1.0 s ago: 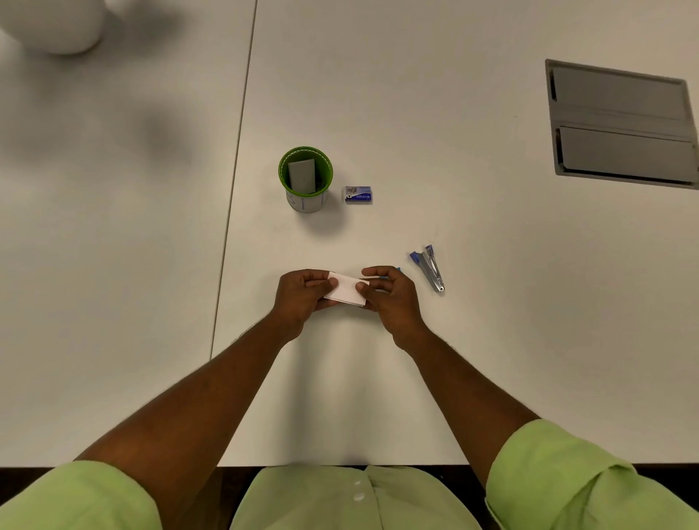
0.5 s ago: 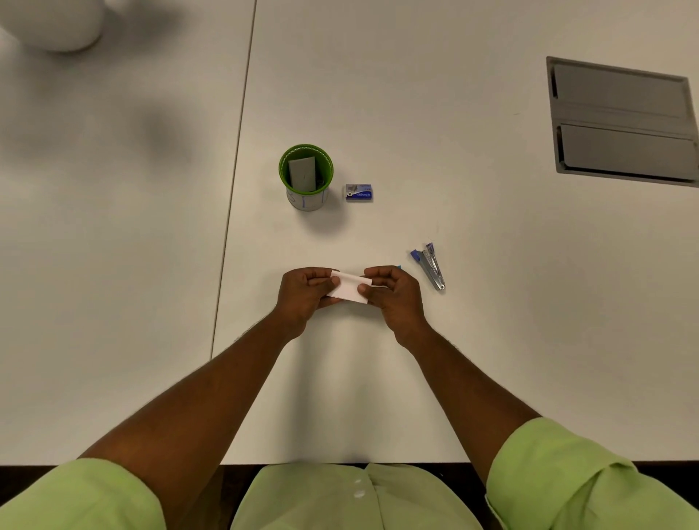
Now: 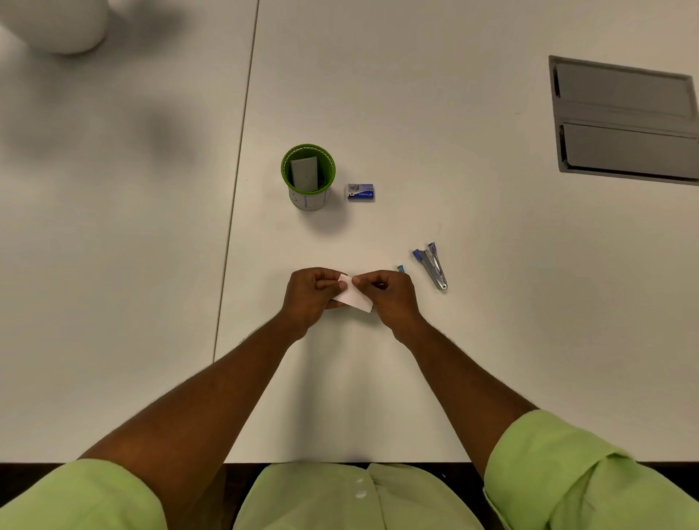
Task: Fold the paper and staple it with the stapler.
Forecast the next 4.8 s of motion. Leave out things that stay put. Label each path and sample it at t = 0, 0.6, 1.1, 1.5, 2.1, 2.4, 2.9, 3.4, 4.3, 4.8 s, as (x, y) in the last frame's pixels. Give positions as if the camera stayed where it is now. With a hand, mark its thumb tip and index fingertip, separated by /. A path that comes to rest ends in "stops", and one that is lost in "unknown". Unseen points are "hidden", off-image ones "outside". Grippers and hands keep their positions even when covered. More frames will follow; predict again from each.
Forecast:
folded white paper: (354, 294) (347, 289) (358, 275) (352, 273) (350, 287) (349, 285) (358, 278) (363, 281) (357, 276) (356, 276)
light blue and silver stapler: (400, 271) (400, 271) (400, 271) (400, 271) (397, 281) (373, 280) (364, 287) (366, 290) (390, 277) (401, 269)
left hand: (343, 287)/(343, 280) (337, 274)/(335, 276) (341, 268)/(339, 275) (341, 275)/(340, 276) (337, 279)/(337, 279) (338, 274)/(340, 272) (346, 271)/(348, 269) (353, 274)/(357, 272) (346, 272)/(344, 273) (353, 280)/(345, 272)
right hand: (355, 278)/(357, 279) (356, 278)/(365, 287) (376, 271)/(374, 275) (372, 273)/(371, 277) (389, 284)/(403, 270) (369, 286)/(371, 273) (356, 284)/(356, 285) (357, 286)/(362, 284) (385, 273)/(385, 273) (398, 276)/(409, 259)

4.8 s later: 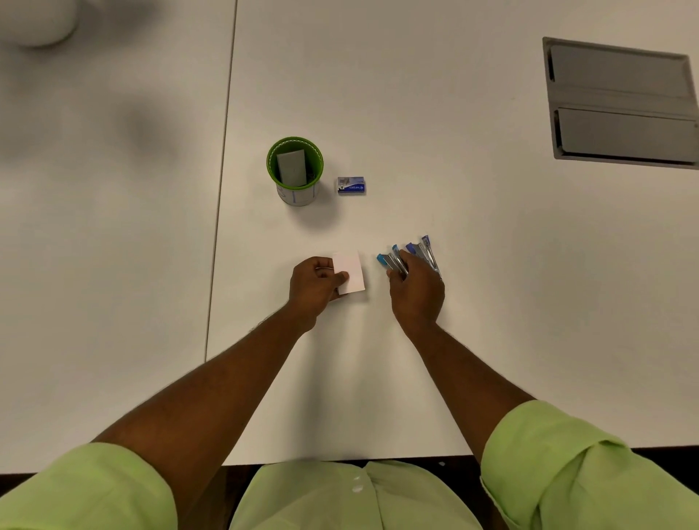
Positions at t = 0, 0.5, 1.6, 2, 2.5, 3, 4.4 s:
folded white paper: (348, 272) (351, 271) (360, 273) (352, 271) (361, 271) (356, 269) (290, 171)
left hand: (345, 276)/(337, 268) (342, 271)/(343, 263) (342, 259)/(346, 277) (340, 267)/(337, 260) (351, 265)/(343, 264) (339, 261)/(340, 261) (290, 254)/(268, 221)
right hand: (391, 271)/(403, 253) (390, 260)/(402, 252) (363, 279)/(359, 267) (374, 261)/(366, 270) (355, 269)/(362, 265) (366, 273)/(368, 262) (295, 154)/(286, 156)

